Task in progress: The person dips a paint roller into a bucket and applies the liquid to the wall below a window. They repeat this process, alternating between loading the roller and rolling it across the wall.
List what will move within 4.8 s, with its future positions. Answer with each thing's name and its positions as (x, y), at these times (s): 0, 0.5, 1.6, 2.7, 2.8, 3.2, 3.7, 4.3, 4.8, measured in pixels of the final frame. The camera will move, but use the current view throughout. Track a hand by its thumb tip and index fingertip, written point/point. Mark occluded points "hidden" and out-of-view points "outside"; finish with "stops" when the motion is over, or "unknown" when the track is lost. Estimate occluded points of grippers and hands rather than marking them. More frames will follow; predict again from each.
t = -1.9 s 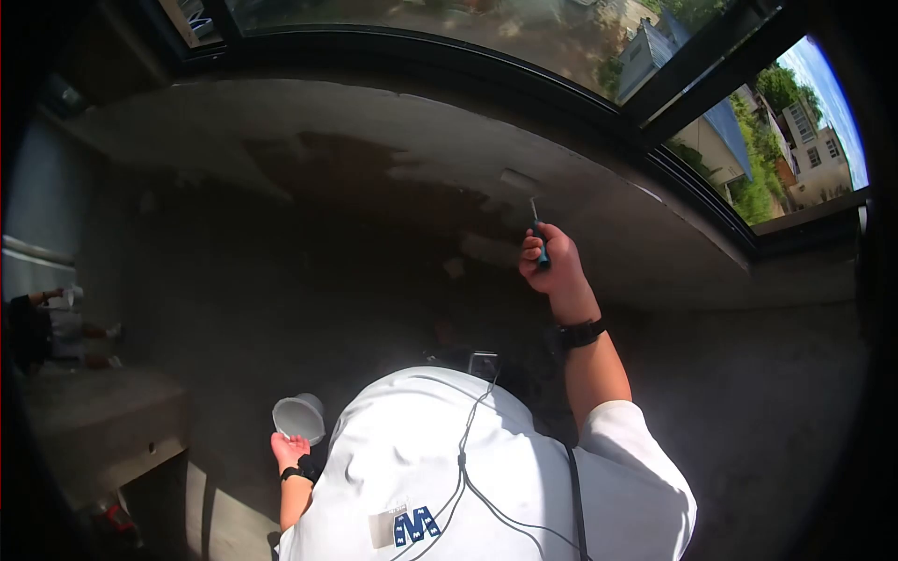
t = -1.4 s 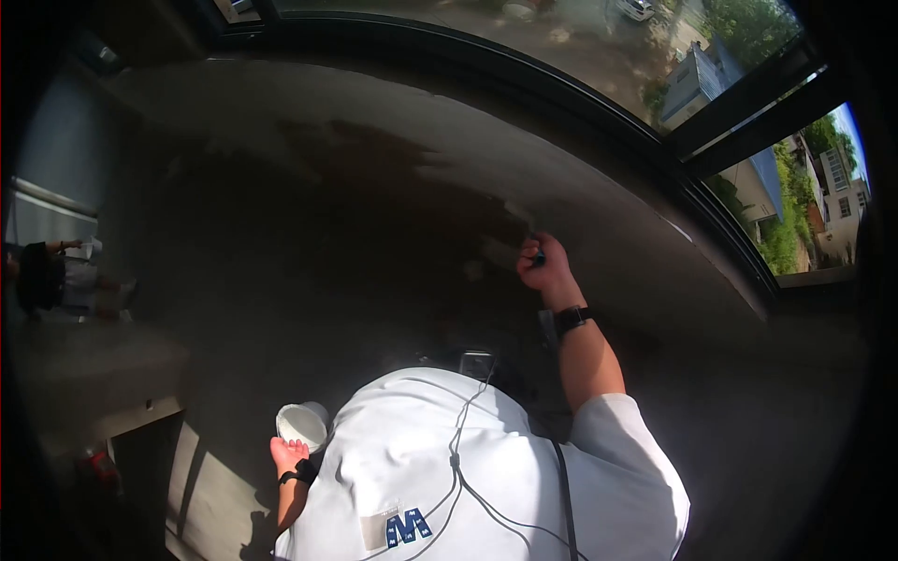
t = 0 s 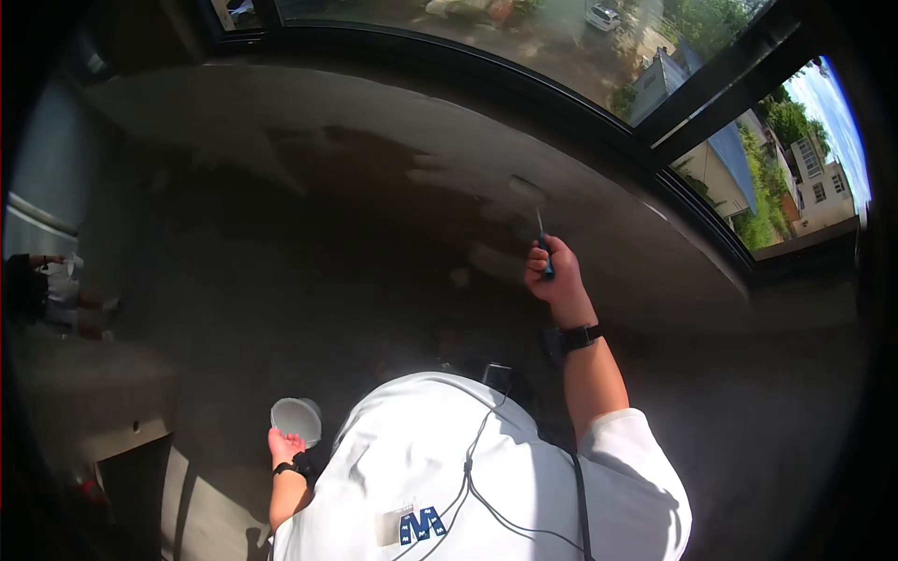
small paint roller with teal handle: (540, 226) (532, 221) (476, 229) (344, 311) (358, 310) (372, 324) (367, 313) (369, 314) (394, 314)
small white plastic bucket: (296, 421) (300, 408) (340, 487) (302, 318) (318, 313) (336, 316) (338, 312) (344, 314) (344, 317)
left hand: (275, 427)/(284, 430) (277, 415)/(283, 418) (315, 502)/(323, 499) (294, 332)/(294, 326) (309, 322)/(309, 317) (336, 322)/(332, 318) (338, 321)/(336, 317) (347, 328)/(346, 325) (345, 322)/(342, 318)
right hand: (545, 236)/(540, 243) (536, 232)/(531, 239) (483, 225)/(481, 232) (378, 320)/(389, 325) (384, 319)/(395, 326) (374, 323)/(378, 332) (372, 317)/(377, 327) (377, 320)/(381, 330) (419, 327)/(431, 330)

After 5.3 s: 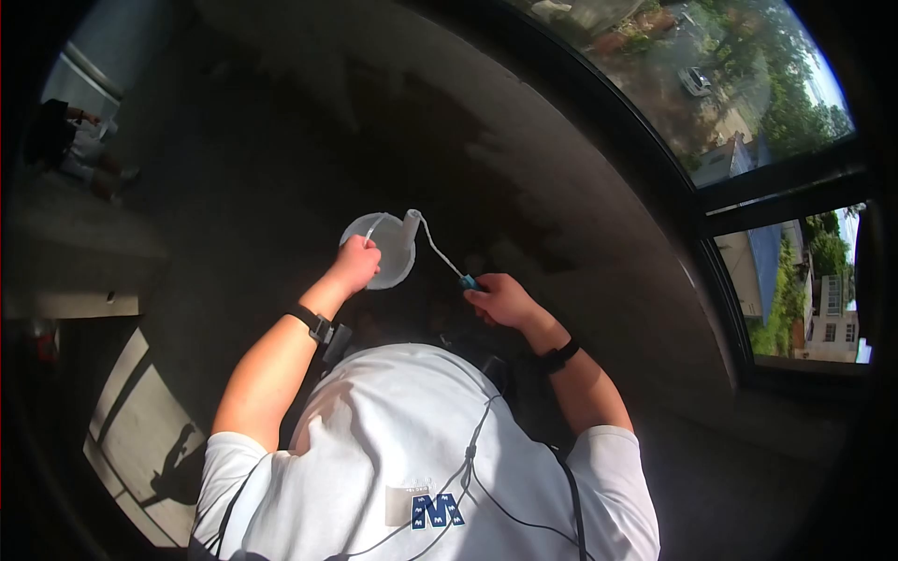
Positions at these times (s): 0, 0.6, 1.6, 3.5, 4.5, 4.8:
small paint roller with teal handle: (448, 261) (558, 260) (593, 258) (551, 276) (579, 268) (549, 274)
small white plastic bucket: (379, 250) (354, 258) (295, 357) (283, 338) (289, 312) (276, 354)
left hand: (376, 252)/(375, 249) (337, 254)/(340, 261) (265, 353)/(267, 355) (244, 332)/(245, 339) (256, 311)/(256, 314) (236, 360)/(239, 366)
right hand: (470, 293)/(474, 301) (561, 291)/(559, 303) (588, 280)/(591, 285) (544, 288)/(542, 287) (571, 282)/(570, 285) (543, 283)/(543, 283)

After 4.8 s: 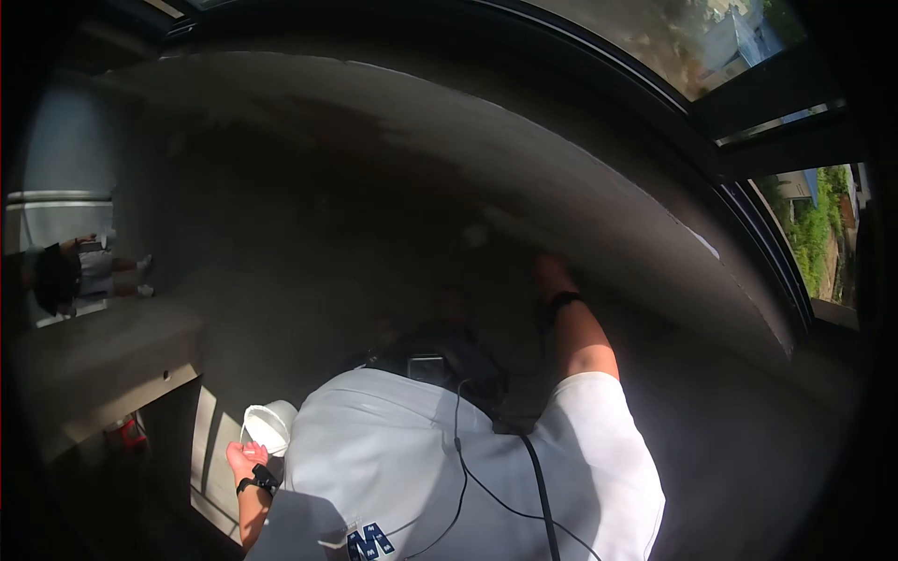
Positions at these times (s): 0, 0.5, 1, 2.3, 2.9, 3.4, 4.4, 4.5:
small paint roller with teal handle: (542, 248) (536, 241) (539, 251) (515, 237) (504, 226) (499, 229) (510, 264) (514, 269)
small white plastic bucket: (269, 426) (269, 465) (270, 432) (280, 427) (290, 481) (284, 479) (274, 352) (277, 353)
left hand: (239, 443)/(244, 446) (237, 488)/(242, 493) (235, 445)/(242, 449) (251, 439)/(255, 443) (257, 505)/(267, 506) (249, 495)/(257, 497) (249, 365)/(251, 366) (251, 364)/(253, 365)
right hand: (536, 262)/(537, 260) (539, 265)/(538, 266) (532, 267)/(533, 268) (514, 257)/(516, 257) (508, 253)/(508, 252) (502, 255)/(502, 255) (501, 289)/(496, 298) (503, 296)/(499, 304)

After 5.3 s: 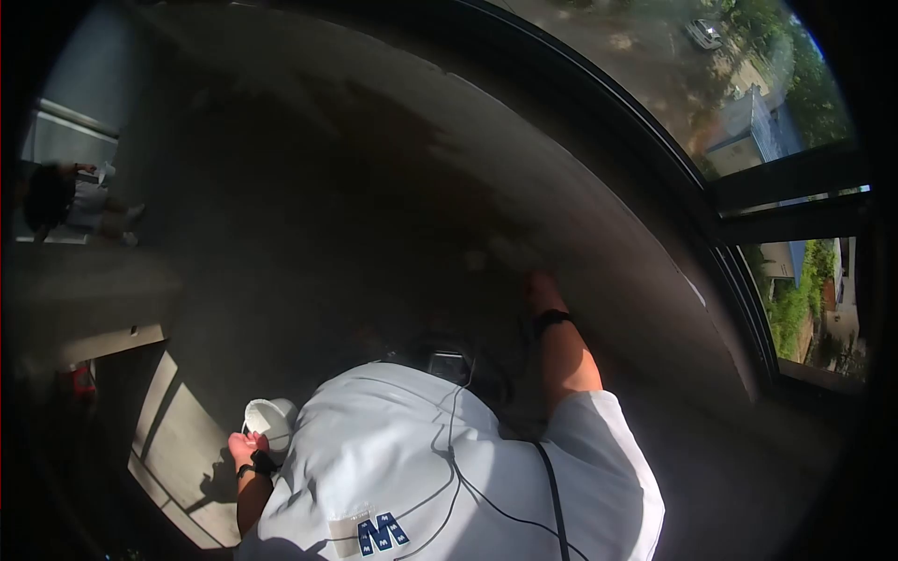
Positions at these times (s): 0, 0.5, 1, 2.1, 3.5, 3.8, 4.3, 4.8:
small paint roller with teal handle: (528, 266) (520, 262) (514, 261) (331, 274) (337, 304) (336, 312) (336, 314) (334, 307)
small white plastic bucket: (271, 422) (271, 466) (264, 438) (253, 264) (295, 283) (295, 291) stops
left hand: (241, 433)/(244, 433) (237, 484)/(243, 488) (225, 455)/(230, 464) (244, 270)/(249, 271) (280, 284)/(287, 281) (279, 288)/(286, 284) stops
right hand: (528, 286)/(530, 283) (520, 290)/(522, 284) (515, 279)/(519, 279) (363, 316)/(369, 305) outside outside outside (353, 323)/(359, 265)

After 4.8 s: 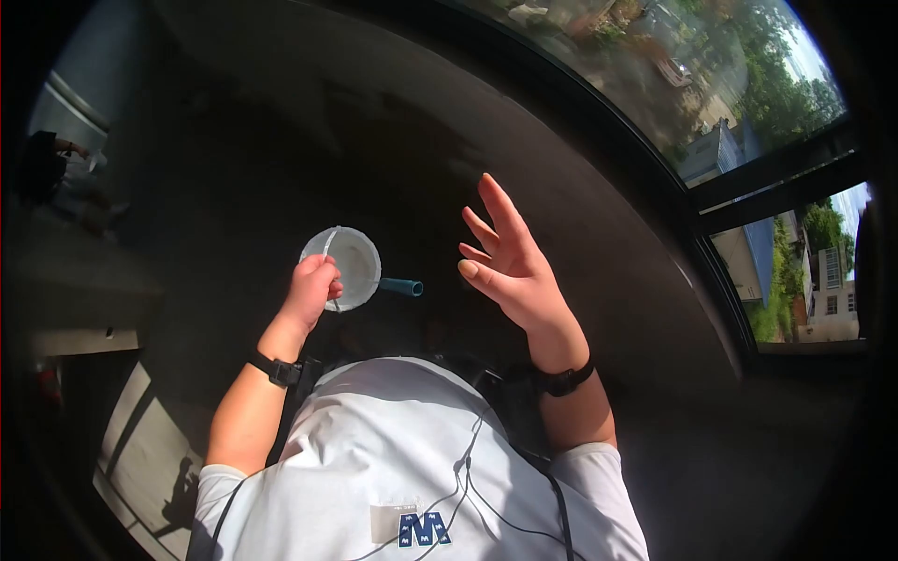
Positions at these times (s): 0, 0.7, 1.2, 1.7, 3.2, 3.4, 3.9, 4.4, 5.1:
small paint roller with teal handle: (384, 283) (382, 294) (378, 290) (388, 291) (399, 282) stops
right hand: (477, 248)/(483, 203) (399, 306)/(404, 291) (396, 299)/(397, 300) (414, 311)/(416, 308) (435, 304)/(424, 307) (433, 312)/(425, 315) (434, 313)/(440, 319) stops

